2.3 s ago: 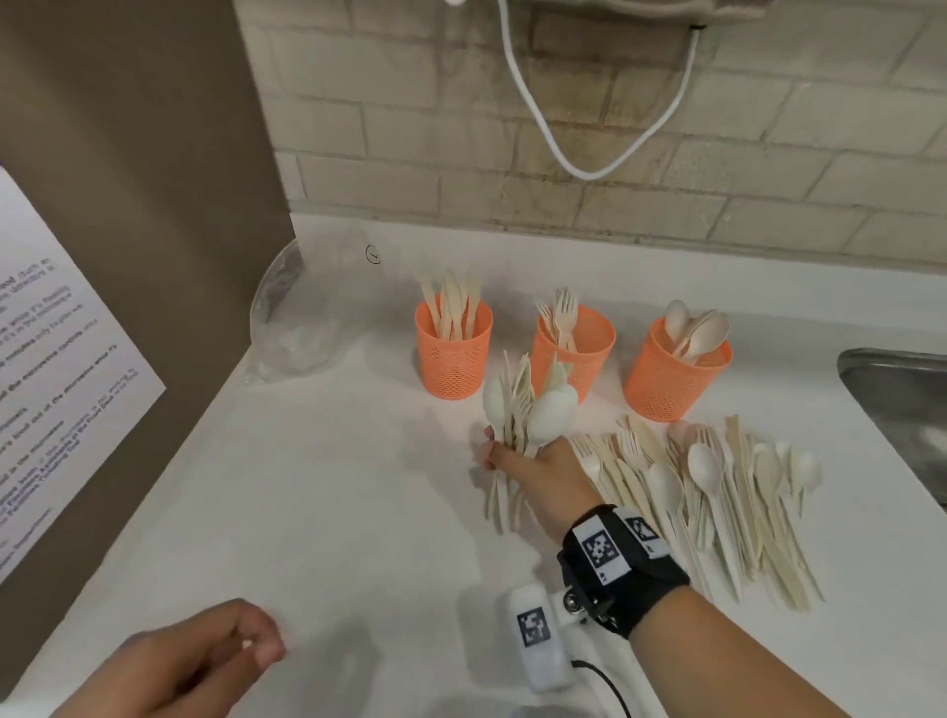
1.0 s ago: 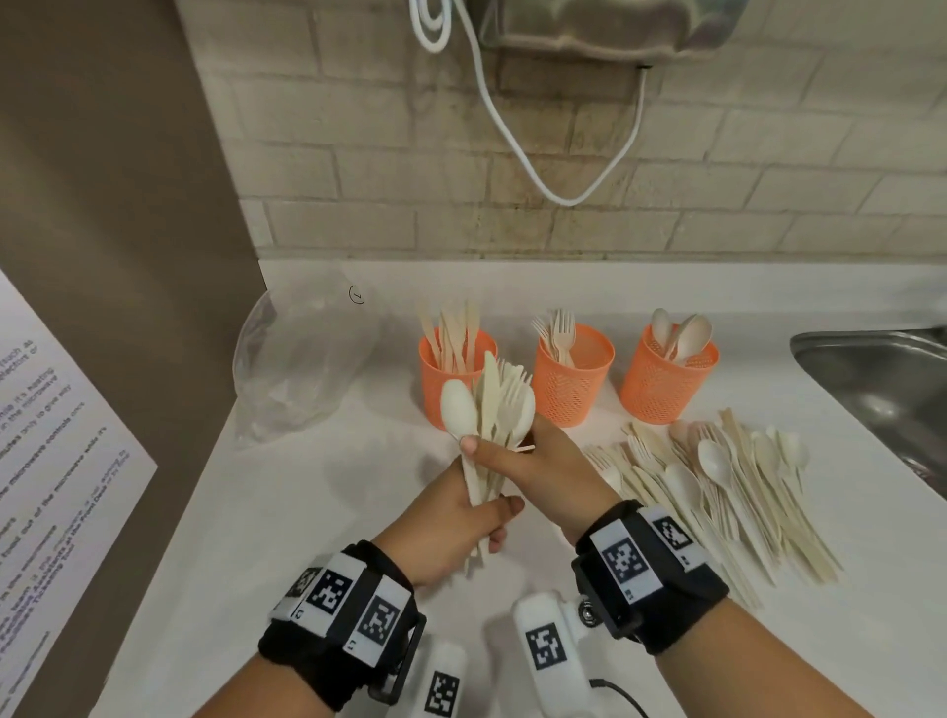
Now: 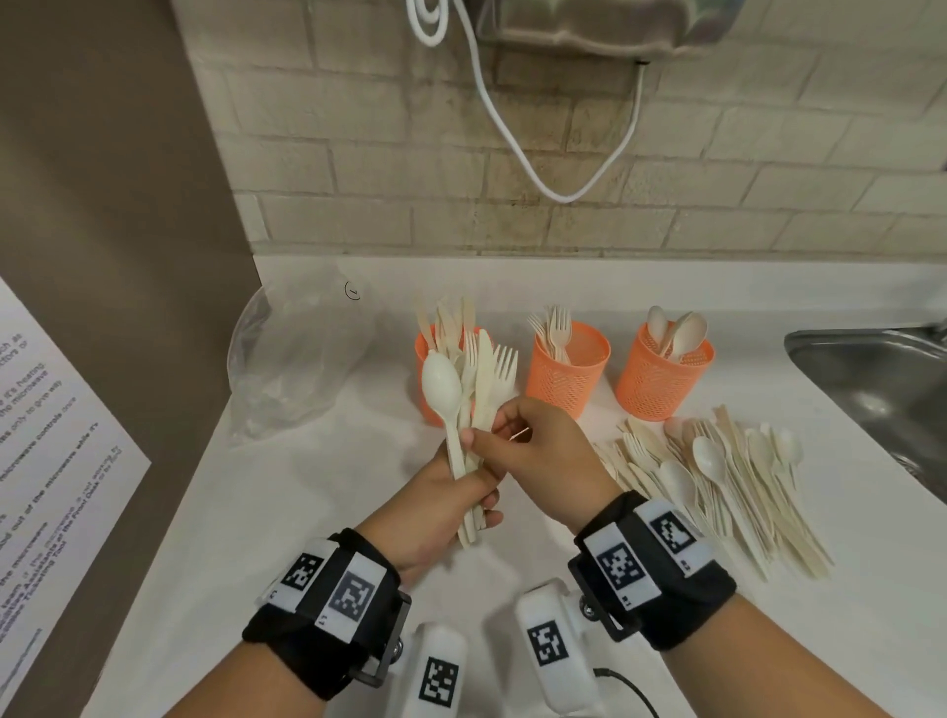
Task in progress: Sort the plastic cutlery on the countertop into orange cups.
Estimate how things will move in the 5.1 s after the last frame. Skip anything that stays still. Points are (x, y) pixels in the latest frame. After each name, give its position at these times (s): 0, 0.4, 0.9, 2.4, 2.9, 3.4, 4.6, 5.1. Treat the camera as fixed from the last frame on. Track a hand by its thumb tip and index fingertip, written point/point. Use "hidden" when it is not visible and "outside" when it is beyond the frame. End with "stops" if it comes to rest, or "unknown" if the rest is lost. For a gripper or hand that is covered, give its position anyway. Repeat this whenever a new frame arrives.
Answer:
bunch of mixed plastic cutlery: (471, 429) (467, 436) (466, 430) (458, 443) (463, 447) (461, 441) (462, 425) (487, 440)
bunch of plastic knives: hidden hidden hidden (533, 422) (536, 429) (520, 408) (549, 414) (534, 387)
left hand: (505, 460)/(514, 424) (494, 453)/(510, 436) (500, 459)/(503, 426) (492, 474)/(510, 462) (491, 457)/(511, 456) (496, 457)/(517, 437) (498, 445)/(493, 450) (519, 496)/(512, 479)
right hand: (464, 433)/(488, 439) (483, 433)/(481, 439) (476, 427)/(494, 434) (481, 435)/(497, 435) (495, 425)/(500, 443) (486, 427)/(490, 433) (485, 406)/(502, 403) (472, 401)/(483, 406)

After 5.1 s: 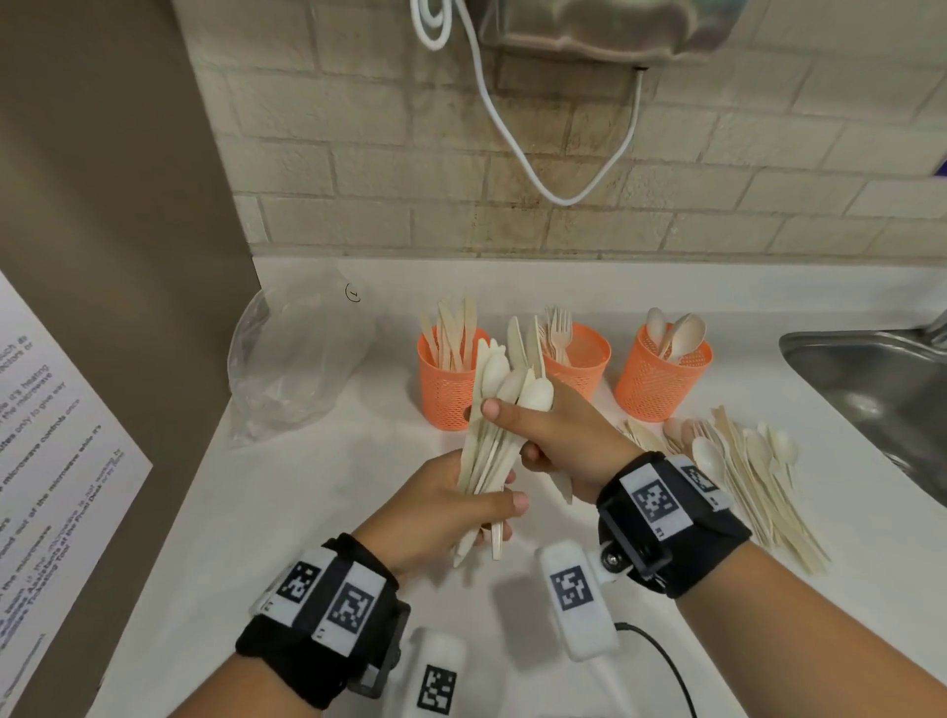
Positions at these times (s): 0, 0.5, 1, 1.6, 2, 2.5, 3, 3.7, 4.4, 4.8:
bunch of mixed plastic cutlery: (493, 441) (482, 432) (479, 429) (473, 421) (462, 419) (464, 419) (542, 436) (539, 424) (554, 421) (536, 422)
bunch of plastic knives: (539, 388) (558, 400) (565, 401) (547, 418) (570, 406) (566, 411) (583, 369) (606, 385) (607, 400) (605, 398)
left hand: (524, 496)/(517, 479) (514, 447)/(517, 448) (510, 448)/(518, 443) (495, 436)/(513, 410) (488, 434)/(495, 429) (507, 443)/(501, 443) (565, 493)/(546, 505) (562, 438)/(578, 431) (584, 421)/(586, 398) (563, 427)/(566, 403)
right hand: (478, 402)/(488, 407) (499, 390)/(512, 387) (530, 383)/(530, 387) (505, 408)/(506, 421) (531, 388)/(546, 397) (506, 420)/(529, 430) (547, 419)/(519, 364) (582, 368)/(560, 391) (568, 411)/(570, 415) (574, 400)/(570, 411)

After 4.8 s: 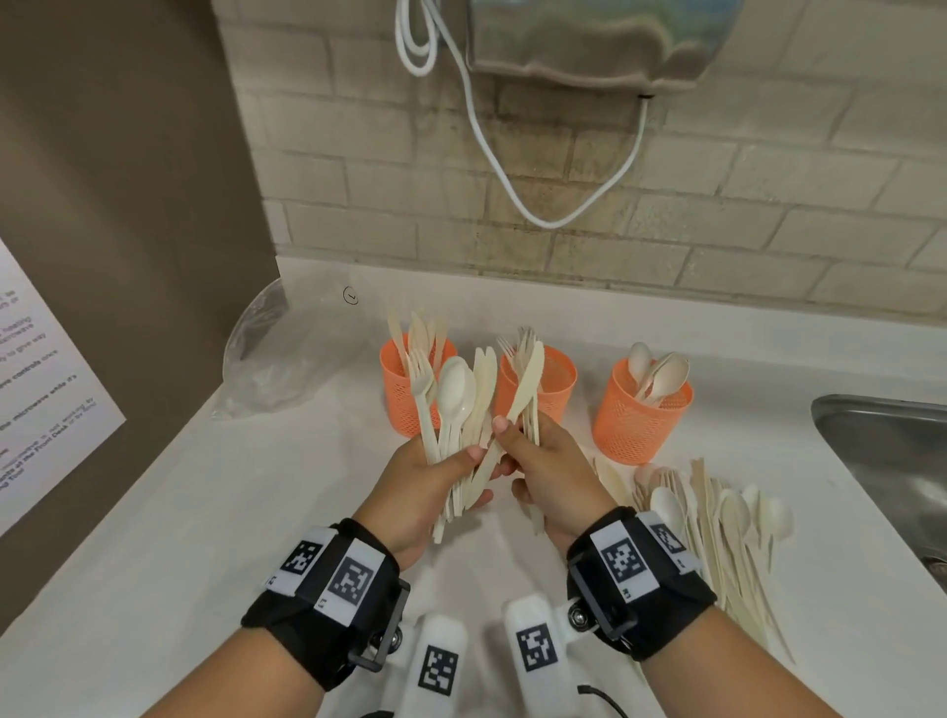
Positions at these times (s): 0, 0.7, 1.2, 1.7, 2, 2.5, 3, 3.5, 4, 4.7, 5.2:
bunch of mixed plastic cutlery: (453, 435) (446, 430) (448, 437) (436, 432) (450, 437) (431, 428) (356, 430) (271, 423) (298, 418) (402, 415) (458, 415)
bunch of plastic knives: (530, 422) (528, 423) (511, 424) (534, 420) (521, 417) (539, 409) (492, 380) (414, 335) (418, 345) stops
stacked plastic forks: hidden hidden hidden hidden hidden hidden hidden (235, 411) (259, 405) (394, 406) (502, 411)
left hand: (479, 445)/(491, 422) (474, 440)/(479, 422) (478, 450)/(487, 425) (468, 441)/(470, 431) (485, 445)/(496, 419) (465, 433)/(468, 434) (389, 430)/(392, 437) (302, 414)/(310, 430) (325, 427)/(327, 435) (405, 438)/(423, 416) (469, 427)/(473, 421)
right hand: (496, 419)/(491, 430) (480, 430)/(494, 451) (477, 433)/(475, 448) (506, 410)/(506, 425) (474, 422)/(480, 442) (501, 405)/(510, 419) (453, 364)/(450, 404) (381, 342)/(416, 347) (339, 390)/(363, 412) (411, 434)/(406, 432) (494, 407)/(484, 419)

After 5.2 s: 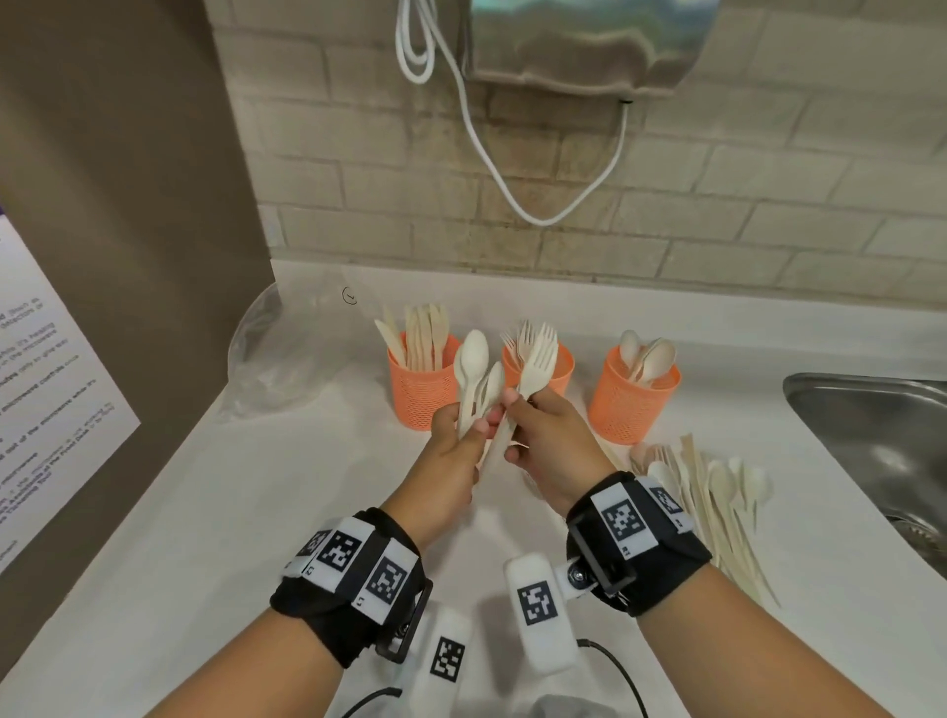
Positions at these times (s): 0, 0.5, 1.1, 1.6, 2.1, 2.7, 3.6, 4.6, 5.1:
bunch of mixed plastic cutlery: (473, 401) (486, 395) (480, 398) (485, 419) (498, 416) (499, 412) (520, 405) (541, 392) (606, 356)
stacked plastic forks: (521, 392) (604, 324) (546, 349) stops
left hand: (486, 411)/(486, 406) (488, 408)/(503, 427) (476, 420)/(500, 421) (495, 417)/(504, 422) (495, 418)/(509, 425) (498, 419)/(508, 428) (506, 443)/(516, 401) (533, 422)/(531, 445) (553, 455)/(544, 418)
right hand: (506, 392)/(498, 403) (596, 308)/(577, 338) (536, 359)/(548, 368) (500, 411)/(510, 433) (505, 410)/(519, 422) (507, 421)/(513, 420) (516, 410)/(495, 410) (521, 406)/(524, 408) (585, 360)/(589, 366)

